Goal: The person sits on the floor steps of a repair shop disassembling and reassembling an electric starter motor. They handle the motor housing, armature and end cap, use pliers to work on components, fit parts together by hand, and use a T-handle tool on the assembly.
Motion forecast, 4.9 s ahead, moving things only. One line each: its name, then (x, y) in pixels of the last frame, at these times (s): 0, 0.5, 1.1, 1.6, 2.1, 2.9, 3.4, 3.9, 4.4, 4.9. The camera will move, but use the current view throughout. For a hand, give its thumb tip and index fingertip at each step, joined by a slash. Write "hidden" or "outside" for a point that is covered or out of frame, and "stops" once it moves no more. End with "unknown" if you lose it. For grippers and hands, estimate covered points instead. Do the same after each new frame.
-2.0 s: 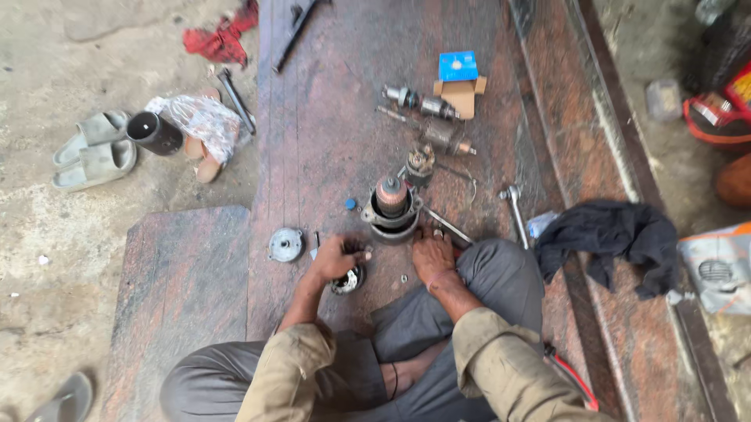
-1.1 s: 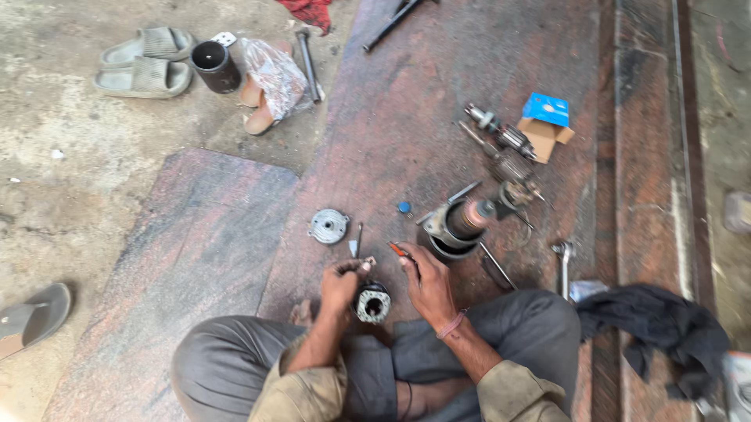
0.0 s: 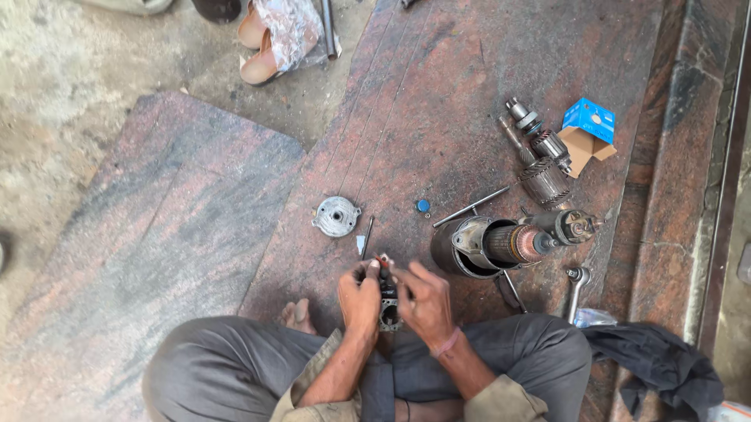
cylindrical motor housing with brush holder plate: (388, 312) (395, 314) (402, 318) (406, 321) (406, 320) (402, 313) stops
red hacksaw blade piece: (388, 267) (390, 265) (394, 262) (396, 258) (396, 248) (396, 262) (406, 250) (411, 252) (396, 250) (402, 257)
left hand: (373, 264)/(376, 263) (380, 265)/(381, 266) (387, 269)/(386, 267) (388, 269)/(389, 269) (390, 269)/(390, 268) (390, 270)/(390, 270) (395, 270)/(398, 267) (385, 261)/(389, 265) (393, 268)/(391, 261) (399, 259)/(402, 262)
right hand: (397, 276)/(389, 263) (398, 271)/(392, 258) (402, 267)/(398, 256) (405, 265)/(403, 257) (407, 266)/(405, 256) (408, 271)/(404, 260) (415, 267)/(415, 255) (419, 267)/(417, 253) (411, 262)/(409, 250) (417, 276)/(414, 263)

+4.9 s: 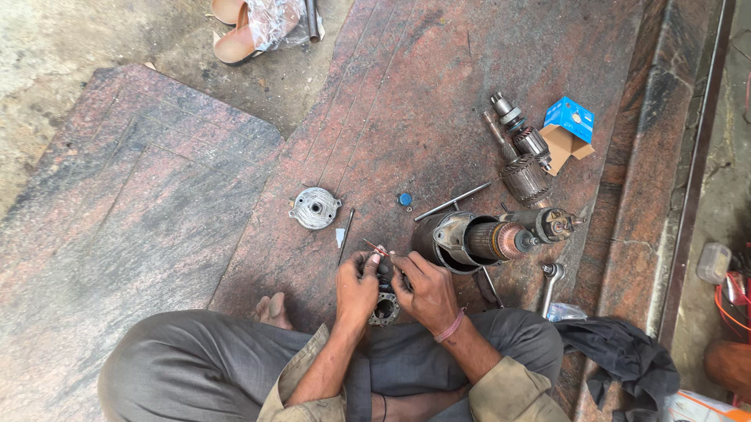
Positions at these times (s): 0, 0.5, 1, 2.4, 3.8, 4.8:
red hacksaw blade piece: (380, 251) (380, 248) (397, 255) (400, 270) hidden hidden
left hand: (377, 252)/(380, 255) (374, 254)/(371, 253) (376, 254)/(367, 250) (381, 262)/(378, 253) (391, 246)/(380, 228) (384, 247)/(371, 233)
right hand: (394, 270)/(392, 256) (399, 273)/(392, 256) (408, 274)/(404, 255) (398, 279)/(394, 262) (389, 257)/(383, 233) (395, 260)/(395, 239)

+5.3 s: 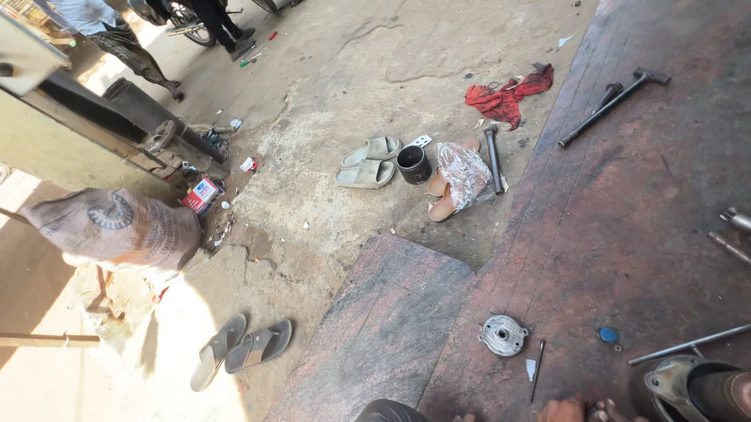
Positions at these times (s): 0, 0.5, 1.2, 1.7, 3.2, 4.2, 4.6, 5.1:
red hacksaw blade piece: hidden hidden (618, 413) (623, 415) (640, 409) outside stops
left hand: (618, 400)/(603, 381) (605, 416)/(601, 408) outside/(594, 419) (603, 420)/(596, 414) (600, 415)/(589, 408) (607, 418)/(598, 414) outside outside
right hand: (624, 415)/(617, 387) outside/(614, 413) outside/(622, 420) outside/(623, 419) outside/(638, 417) outside outside outside

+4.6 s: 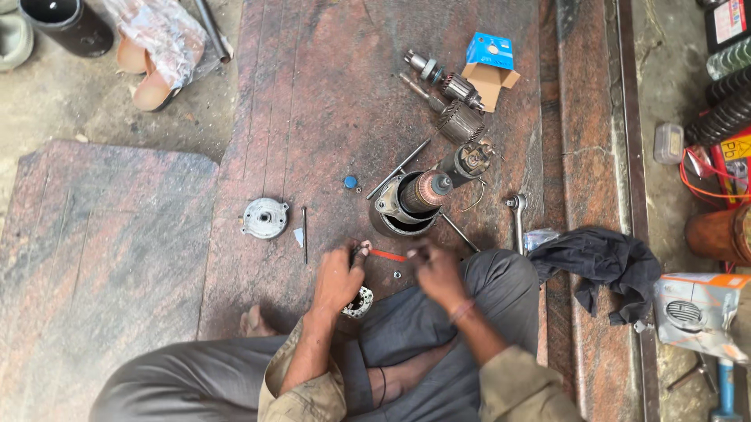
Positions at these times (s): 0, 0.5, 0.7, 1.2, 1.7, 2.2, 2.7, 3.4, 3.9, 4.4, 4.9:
cylindrical motor housing with brush holder plate: (358, 301) (359, 314) (359, 313) (361, 311) (362, 309) (365, 310) (362, 307) (363, 311) stops
dark piece of sandpaper: (415, 251) (380, 244) (381, 247) (390, 253) (411, 261) (389, 257) (414, 257) (398, 261) (397, 268) (376, 271) (372, 270)
left hand: (364, 252)/(359, 248) (371, 265)/(368, 253) (370, 264)/(365, 253) (373, 262)/(372, 255) (371, 257)/(369, 251) (374, 261)/(371, 252) (367, 250)/(378, 254) (376, 272)/(372, 249) (388, 282)/(372, 256) (388, 279)/(369, 254) (390, 282)/(363, 248)
right hand: (408, 247)/(412, 242) (376, 247)/(378, 244) (375, 249)/(379, 247) (378, 250)/(383, 249) (391, 254)/(391, 252) (380, 251)/(387, 250) (395, 245)/(396, 245) (389, 260)/(390, 261) (394, 265)/(393, 263) (377, 266)/(377, 263) (373, 264)/(375, 262)

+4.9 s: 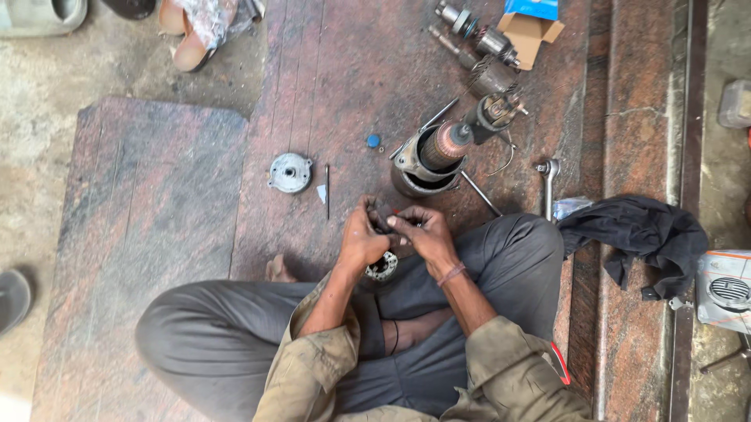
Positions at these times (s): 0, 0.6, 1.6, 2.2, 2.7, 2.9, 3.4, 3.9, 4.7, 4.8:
left hand: (405, 238)/(380, 203) (401, 242)/(380, 208) (399, 236)/(380, 206) (398, 234)/(393, 221) (405, 233)/(402, 219) (407, 234)/(403, 222) (409, 239)/(404, 224) (407, 237)/(403, 226) (404, 232)/(398, 226) (403, 231)/(397, 226)
right hand: (389, 220)/(391, 218) (391, 222)/(391, 216) (396, 210)/(397, 208) (407, 220)/(402, 203) (399, 219)/(403, 202) (400, 223)/(403, 206) (406, 236)/(405, 210) (395, 227)/(405, 207) (410, 232)/(405, 216) (409, 236)/(405, 218)

